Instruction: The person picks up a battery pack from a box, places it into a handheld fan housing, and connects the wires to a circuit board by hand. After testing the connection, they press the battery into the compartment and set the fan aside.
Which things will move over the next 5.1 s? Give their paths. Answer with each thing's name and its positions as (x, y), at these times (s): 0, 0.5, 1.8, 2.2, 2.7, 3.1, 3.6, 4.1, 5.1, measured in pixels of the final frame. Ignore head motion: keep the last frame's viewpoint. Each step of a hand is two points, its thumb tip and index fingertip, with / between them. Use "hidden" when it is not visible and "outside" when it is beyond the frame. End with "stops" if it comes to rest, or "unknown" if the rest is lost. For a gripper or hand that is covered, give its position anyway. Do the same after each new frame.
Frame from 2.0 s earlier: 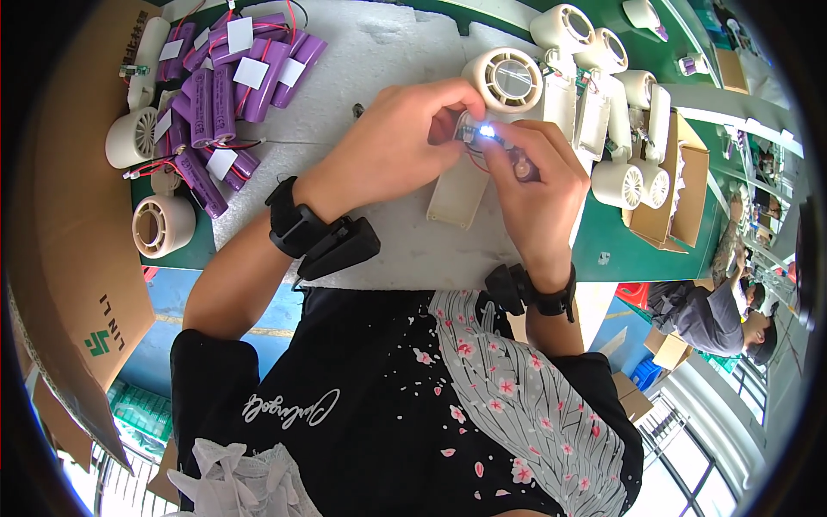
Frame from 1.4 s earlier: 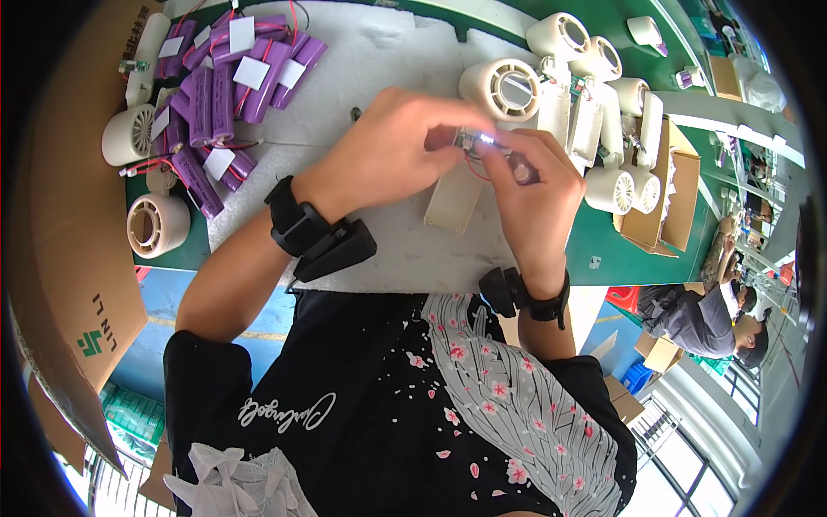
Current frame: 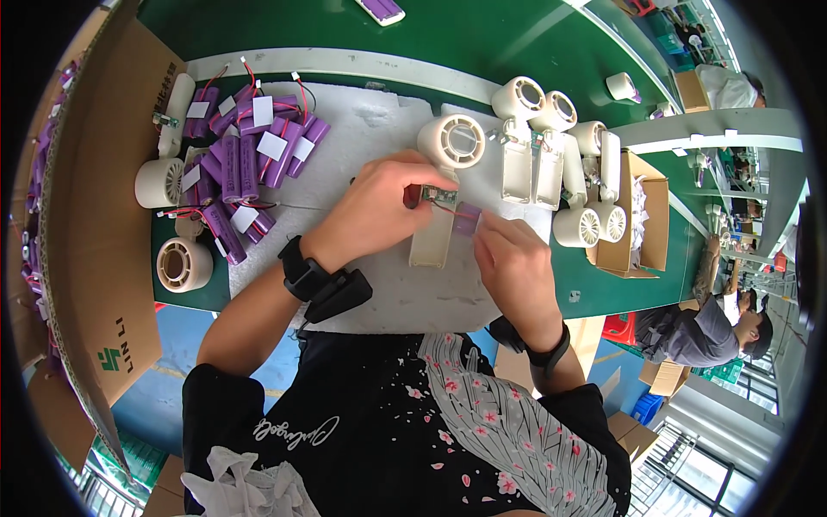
purple battery pack: (476, 222) (479, 227) (485, 226) (474, 226) (469, 266) (471, 259) (442, 257) (437, 252) (436, 243)
right hand: (481, 239)/(482, 229) (487, 236)/(490, 229) (657, 232)/(659, 225) (468, 236)/(470, 204) (478, 275)/(453, 213) (474, 310)/(456, 213) (448, 295)/(445, 221) (448, 288)/(444, 235) (446, 289)/(438, 241)

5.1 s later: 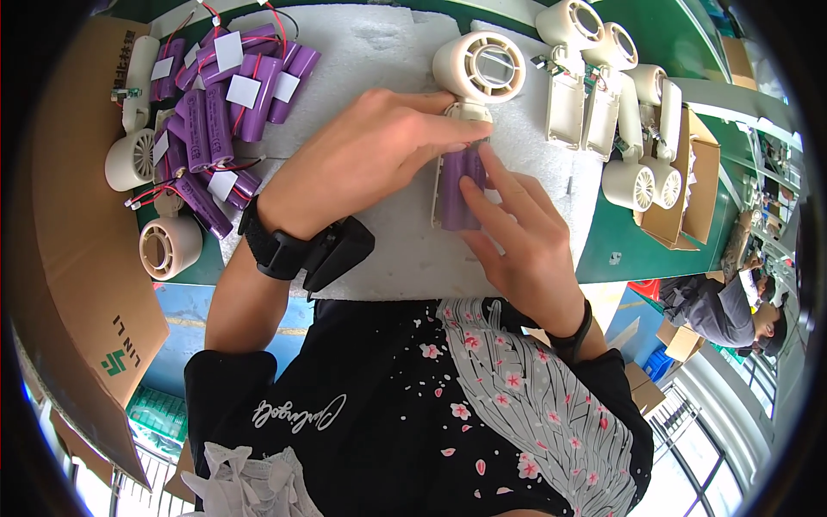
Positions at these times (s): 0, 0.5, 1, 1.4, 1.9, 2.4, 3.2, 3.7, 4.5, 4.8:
cream handheld fan housing: (470, 127) (473, 127) (471, 124) (474, 127) (472, 122) (477, 128) (464, 122) outside outside outside
purple battery pack: (461, 187) (464, 186) (463, 184) (463, 186) (460, 180) (466, 188) (455, 172) (492, 22) outside outside
purple battery pack: (251, 97) (251, 97) (251, 97) (251, 97) (251, 97) (251, 97) (251, 97) (251, 97) (251, 97) (255, 62)
left hand: (444, 143)/(481, 123) (451, 146)/(484, 122) (444, 189)/(483, 127) (441, 189)/(482, 129) (443, 184)/(493, 121) (444, 186)/(491, 127) (448, 182)/(486, 121) (450, 110)/(461, 42) (315, 44)/(283, 1) (291, 84)/(273, 36)
right hand: (473, 240)/(464, 186) (474, 226)/(482, 195) (462, 220)/(480, 170) (458, 221)/(481, 167) (459, 219)/(476, 169) (466, 229)/(485, 151) (465, 224)/(464, 154) (486, 113)/(504, 54) (430, 112)/(438, 108) (429, 102)/(436, 98)

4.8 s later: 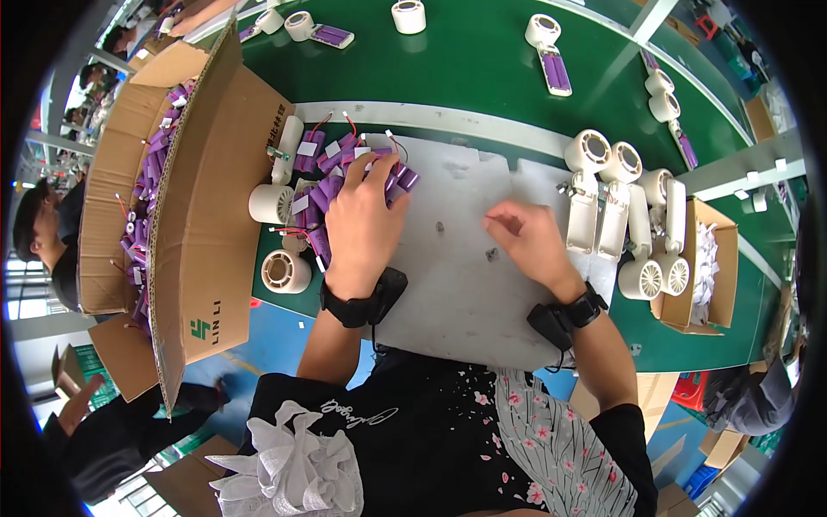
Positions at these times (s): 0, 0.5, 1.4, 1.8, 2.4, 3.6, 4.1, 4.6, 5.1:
purple battery pack: (376, 174) (373, 184) (516, 187) (510, 187) (507, 191) (512, 194) (512, 191) (515, 187) (520, 194)
left hand: (394, 194)/(387, 159) (381, 215)/(387, 183) (499, 175)/(508, 169) (500, 184)/(514, 178) (505, 190)/(516, 180) (512, 203)/(520, 181) (502, 198)/(512, 176) (494, 193)/(508, 171) (490, 193)/(507, 169)
right hand: (484, 221)/(489, 218) (477, 225)/(482, 223) (514, 195)/(517, 180) (516, 196)/(524, 185) (515, 201)/(503, 224) (513, 209)/(498, 211) (507, 207)/(493, 207) (509, 208)/(492, 202) (515, 220)/(504, 224)

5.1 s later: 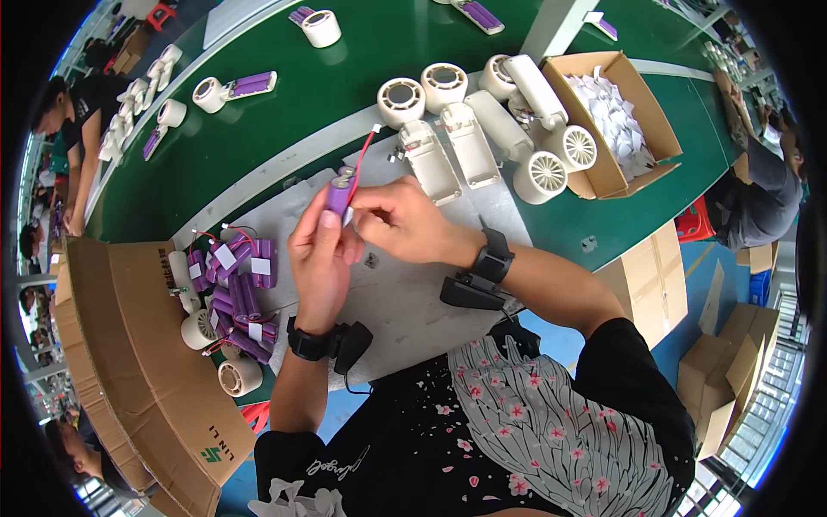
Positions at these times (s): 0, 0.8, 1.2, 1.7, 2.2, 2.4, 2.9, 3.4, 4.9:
purple battery pack: (339, 198) (299, 181) (282, 181) (276, 175) (349, 196) (352, 198) (363, 205) (357, 201) (414, 225)
cream handheld fan housing: (417, 140) (417, 140) (402, 136) (378, 208) (377, 222) stops
small green circuit board: hidden (356, 165) (356, 165) (356, 165) hidden hidden hidden hidden (341, 241)
left hand: (323, 211)/(333, 176) (299, 205)/(302, 162) (279, 204)/(274, 162) (270, 203)/(261, 162) (338, 220)/(339, 172) (340, 224)/(346, 175) (343, 230)/(355, 179) (341, 230)/(347, 177) (366, 247)/(361, 230)
right hand: (360, 217)/(354, 228) (439, 204)/(444, 187) (414, 193)/(423, 184) (407, 287)/(403, 279) (380, 204)/(381, 166) (386, 192)/(385, 158) (402, 189)/(398, 181) (407, 176)/(398, 171) (383, 236)/(378, 225)

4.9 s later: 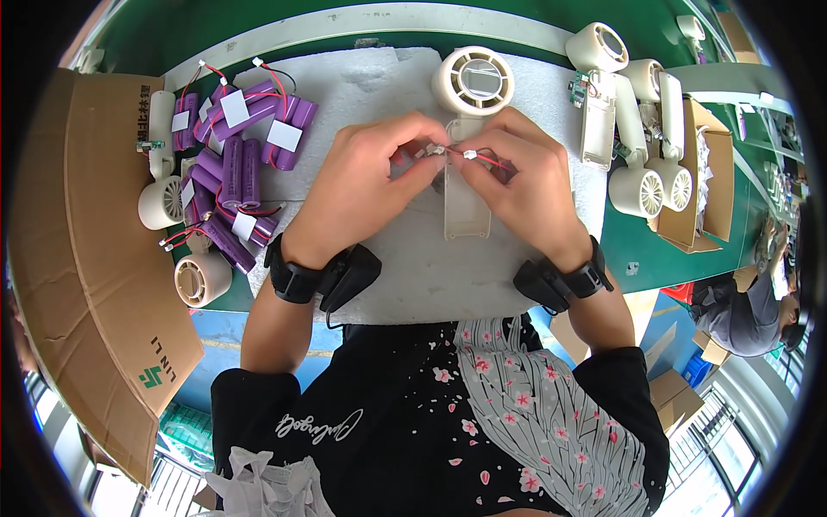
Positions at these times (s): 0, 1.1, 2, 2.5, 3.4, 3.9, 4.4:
purple battery pack: (507, 168) (493, 183) hidden hidden hidden (503, 185) (506, 184)
small green circuit board: (429, 150) (436, 136) (442, 139) (446, 137) (435, 138) (446, 139) (462, 139)
left hand: (438, 166)/(442, 143) (417, 173)/(446, 155) (445, 173)/(445, 158) (440, 166)/(447, 151) (423, 167)/(435, 125) (425, 164)/(453, 121) (432, 160)/(457, 120)
right hand: (461, 161)/(463, 147) (468, 175)/(460, 163) (469, 170)/(463, 156) (461, 171)/(455, 155) (462, 173)/(455, 157) (460, 170)/(462, 152) (463, 164)/(467, 122)

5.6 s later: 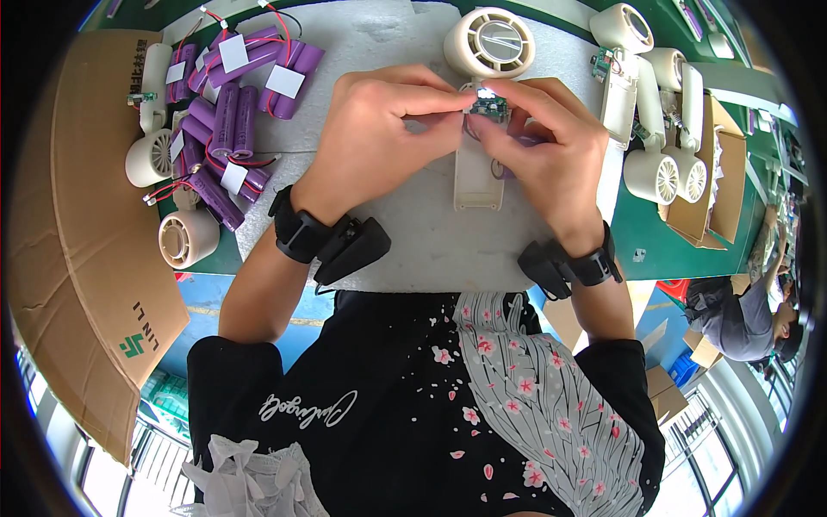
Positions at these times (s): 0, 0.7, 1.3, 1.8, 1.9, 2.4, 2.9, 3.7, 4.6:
purple battery pack: (519, 153) (521, 151) (522, 151) (522, 152) (521, 151) (521, 153) (523, 156) (535, 190) (514, 192)
left hand: (447, 117)/(469, 95) (463, 126)/(471, 79) (458, 135)/(477, 89) (456, 132)/(474, 95) (456, 131)/(473, 95) (458, 128)/(474, 90) (458, 130)/(493, 104) (459, 125)/(492, 106) (470, 130)/(496, 106)
right hand: (483, 122)/(487, 81) (484, 113)/(493, 87) (491, 121)/(496, 99) (491, 123)/(492, 99) (490, 123)/(491, 98) (490, 120)/(490, 96) (488, 118)/(502, 91) (530, 205)/(515, 151) (507, 242)/(504, 144)

